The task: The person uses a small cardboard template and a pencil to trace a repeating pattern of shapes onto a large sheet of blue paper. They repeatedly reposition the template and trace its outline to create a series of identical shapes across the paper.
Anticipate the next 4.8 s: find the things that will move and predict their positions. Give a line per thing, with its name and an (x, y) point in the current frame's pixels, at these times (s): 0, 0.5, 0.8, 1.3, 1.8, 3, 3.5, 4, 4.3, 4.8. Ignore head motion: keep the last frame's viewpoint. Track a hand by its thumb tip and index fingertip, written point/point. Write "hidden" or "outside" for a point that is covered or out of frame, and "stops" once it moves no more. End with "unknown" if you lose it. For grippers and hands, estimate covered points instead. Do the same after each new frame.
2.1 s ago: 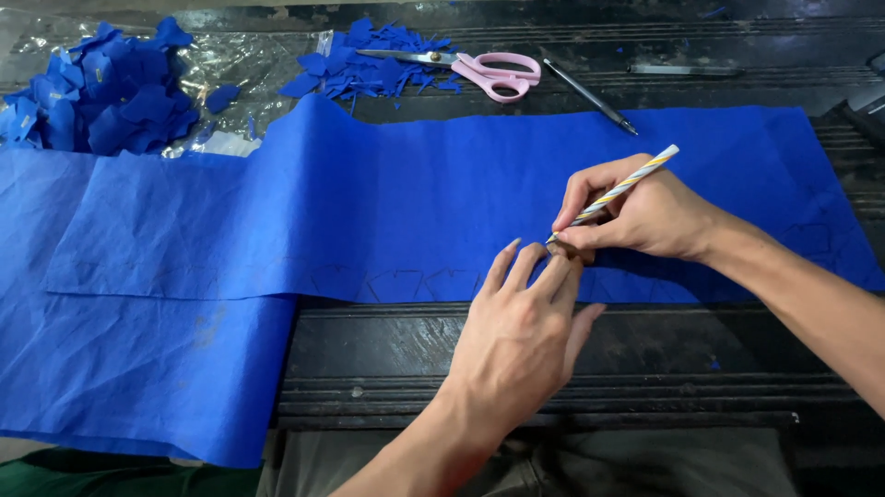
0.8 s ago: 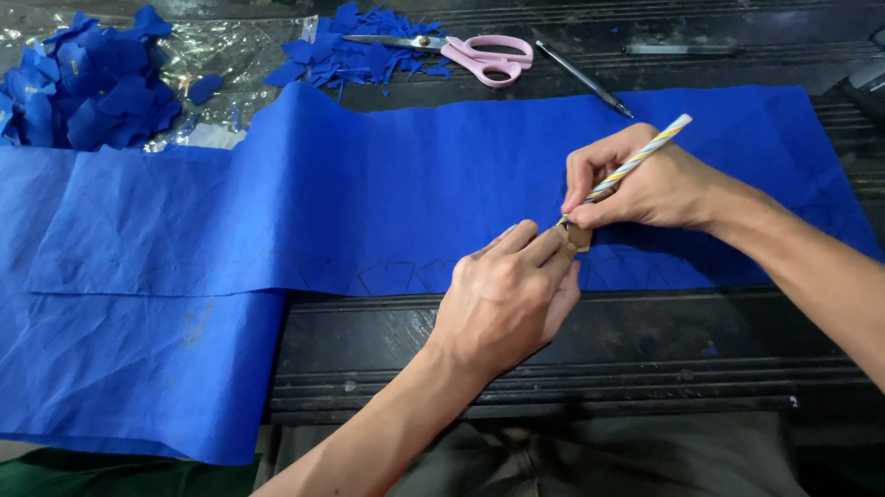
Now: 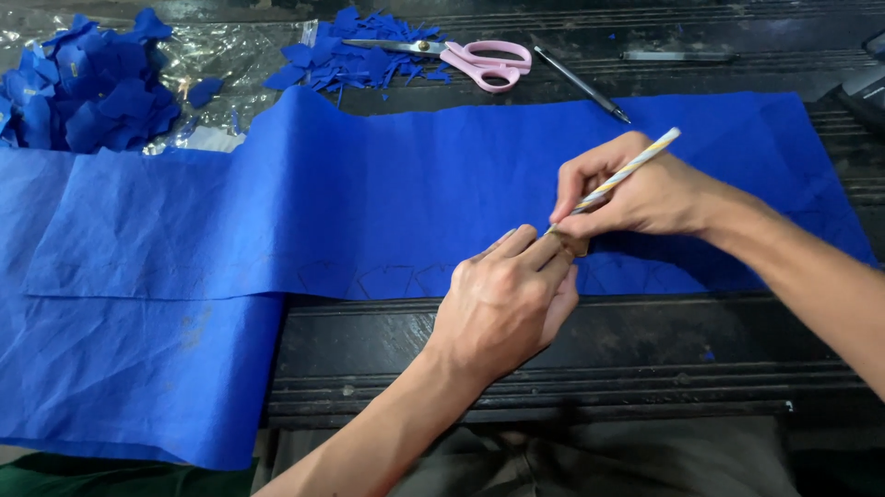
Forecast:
yellow and white striped pencil: (615, 179) (609, 183) (608, 184) (668, 193) (648, 238) (604, 295) (599, 291) (603, 304) stops
left hand: (566, 266)/(558, 268) (565, 273)/(554, 271) (563, 270)/(553, 272) (569, 257)/(561, 267) (564, 239)/(577, 228) (557, 238)/(569, 222) stops
right hand: (560, 233)/(558, 220) (554, 239)/(550, 226) (552, 239)/(550, 228) (620, 196)/(596, 190) (579, 263)/(586, 252) (554, 263)/(562, 270) (551, 251)/(558, 266) (559, 265)/(566, 274) (560, 261)/(571, 276) (557, 268)/(572, 279)

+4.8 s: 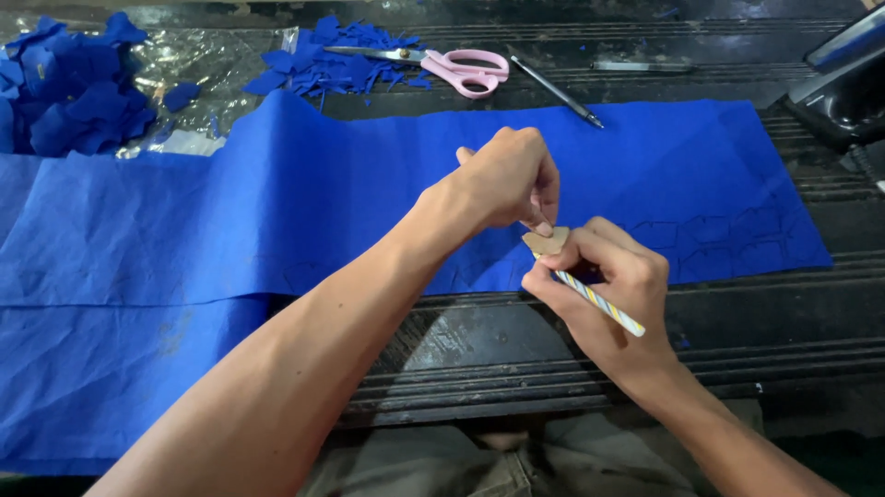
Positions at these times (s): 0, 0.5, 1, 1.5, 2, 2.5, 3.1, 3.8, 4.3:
yellow and white striped pencil: (589, 294) (580, 281) (592, 299) (702, 253) (684, 212) (608, 198) (598, 208) stops
small cardboard template: (546, 240) (539, 237) (546, 241) (543, 230) (503, 214) stops
left hand: (538, 234)/(545, 221) (534, 232)/(543, 224) (538, 234)/(547, 222) (558, 246)/(549, 207) (502, 225)/(503, 208) (497, 226)/(497, 208) stops
right hand: (541, 263)/(555, 273) (534, 248)/(541, 260) (539, 269)/(558, 279) (626, 226)/(636, 222) (603, 240)/(610, 225) (536, 238)/(548, 212) (530, 244)/(546, 225) stops

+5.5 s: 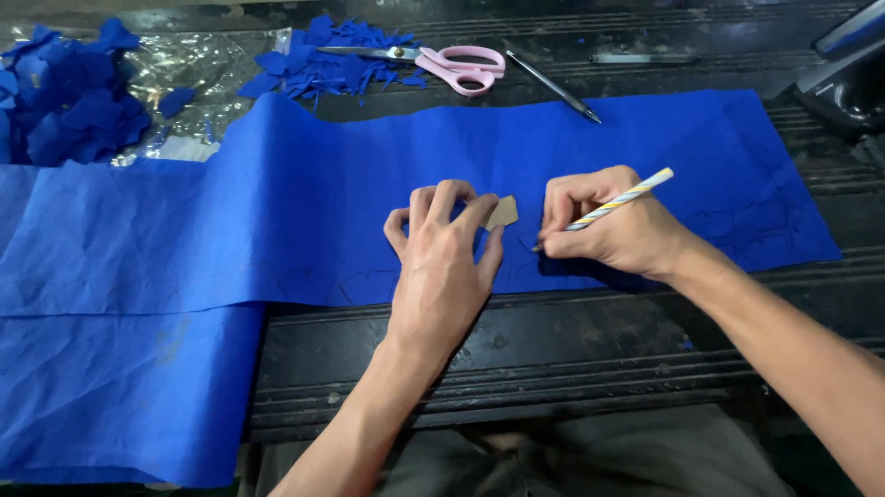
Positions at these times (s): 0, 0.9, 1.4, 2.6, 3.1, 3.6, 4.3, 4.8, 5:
yellow and white striped pencil: (604, 208) (609, 202) (668, 236) (651, 266) (653, 258) (637, 267) (653, 265) stops
large sheet of blue paper: (391, 208) (391, 208) (391, 208) (395, 241) (399, 248) stops
left hand: (495, 230)/(493, 209) (493, 228)/(490, 211) (512, 235)/(503, 187) (557, 267)/(529, 208) stops
right hand: (532, 248)/(557, 234) (542, 240)/(554, 225) (592, 245)/(600, 240) (580, 247)/(588, 250) (580, 241)/(590, 245) (569, 248)/(577, 250) (586, 234)/(598, 244) stops

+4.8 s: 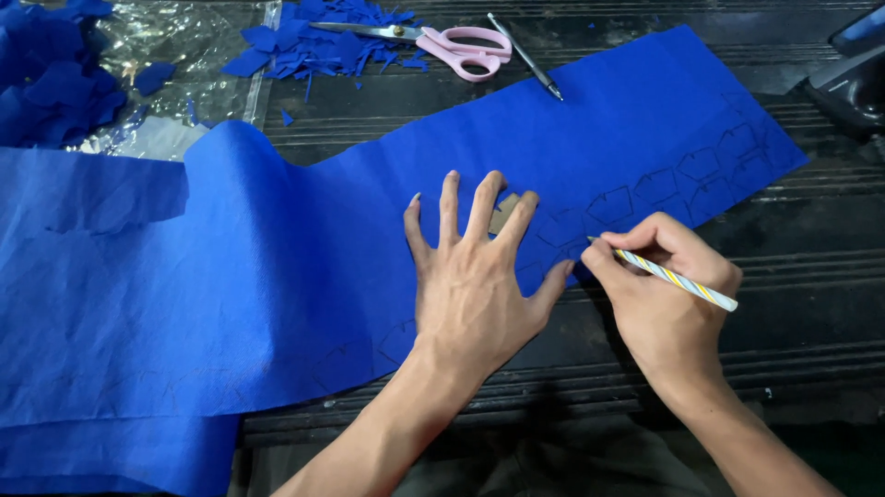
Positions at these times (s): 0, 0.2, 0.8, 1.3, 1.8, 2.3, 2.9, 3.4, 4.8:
yellow and white striped pencil: (664, 273) (661, 272) (652, 278) (701, 246) (677, 242) (672, 246) (671, 249) (672, 240) (670, 236)
large sheet of blue paper: (398, 247) (397, 248) (398, 247) (379, 207) stops
left hand: (567, 264)/(535, 202) (568, 266)/(534, 203) (568, 265)/(535, 200) (545, 278)/(534, 208) stops
right hand: (596, 235)/(610, 252) (596, 234)/(611, 252) (584, 240)/(600, 255) (614, 243)/(631, 245) (592, 254)/(614, 252) (588, 253)/(609, 255) (589, 260)/(610, 262) (589, 240)/(611, 247) (591, 238)/(608, 240)

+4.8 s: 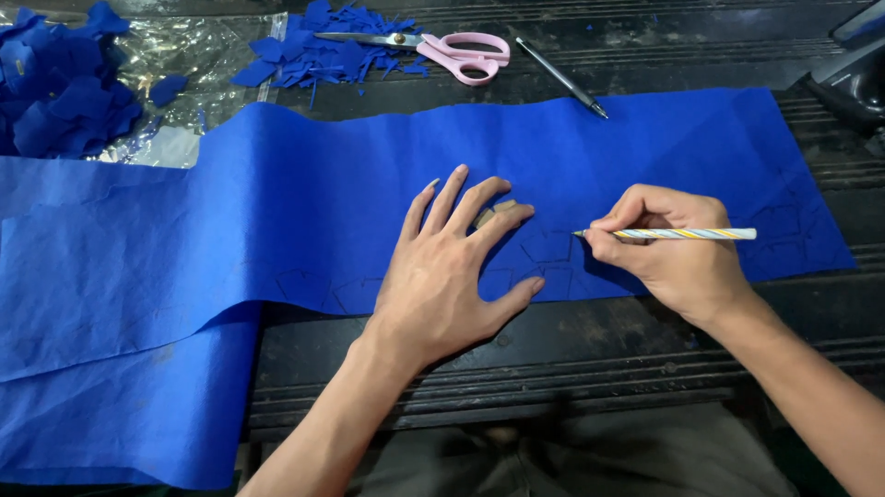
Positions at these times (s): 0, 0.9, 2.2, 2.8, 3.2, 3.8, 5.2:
yellow and white striped pencil: (665, 233) (646, 261) (641, 274) (634, 278) stops
small cardboard template: (495, 213) (517, 221) stops
large sheet of blue paper: (382, 213) (400, 234) stops
left hand: (541, 280)/(532, 210) (567, 287)/(551, 213) stops
right hand: (587, 237)/(605, 238) (571, 246)/(581, 247) (573, 242)/(587, 255) (569, 249)/(580, 263) (574, 244)/(585, 259) (574, 245)/(588, 261) (565, 246)/(578, 261)

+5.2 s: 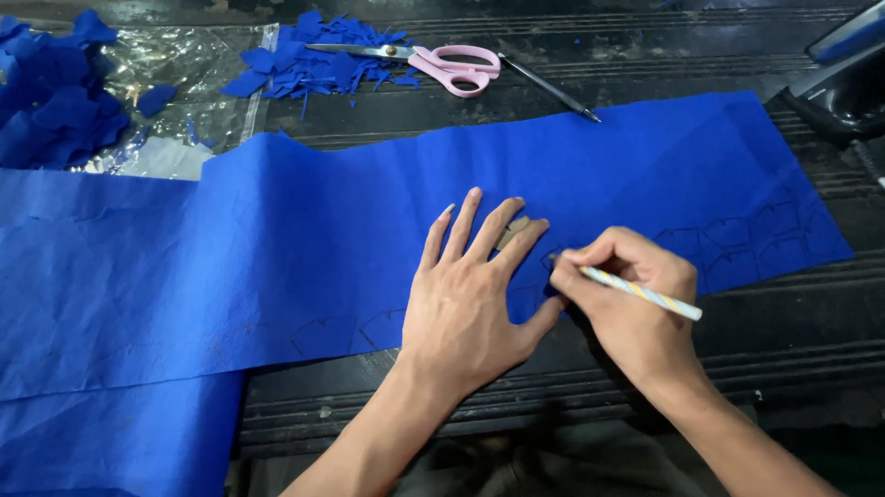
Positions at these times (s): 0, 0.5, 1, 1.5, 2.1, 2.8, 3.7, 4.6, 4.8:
yellow and white striped pencil: (626, 286) (662, 232) (652, 241) (650, 236) (655, 240) (656, 243) (706, 232) (648, 295) (646, 296)
small cardboard template: (513, 229) (512, 228) (515, 228) (516, 229) (517, 228) (517, 229) (513, 238) (514, 256) (512, 256)
large sheet of blue paper: (398, 240) (399, 227) (404, 226) (404, 226) (404, 226) (404, 226) (395, 247) (403, 285) (403, 286)
left hand: (556, 298)/(544, 225) (558, 302)/(548, 225) (560, 301)/(549, 225) (561, 302)/(551, 225) (561, 300)/(551, 225) (561, 302)/(551, 227) (564, 308)/(547, 231) (576, 316)/(542, 241) (573, 316)/(543, 243)
right hand: (559, 256)/(571, 271) (586, 251)/(604, 245) (575, 260)/(601, 256) (575, 254)/(596, 250) (577, 258)/(601, 255) (577, 256)/(606, 258) (621, 215)/(637, 220) (575, 265)/(589, 271) (577, 261)/(591, 274)

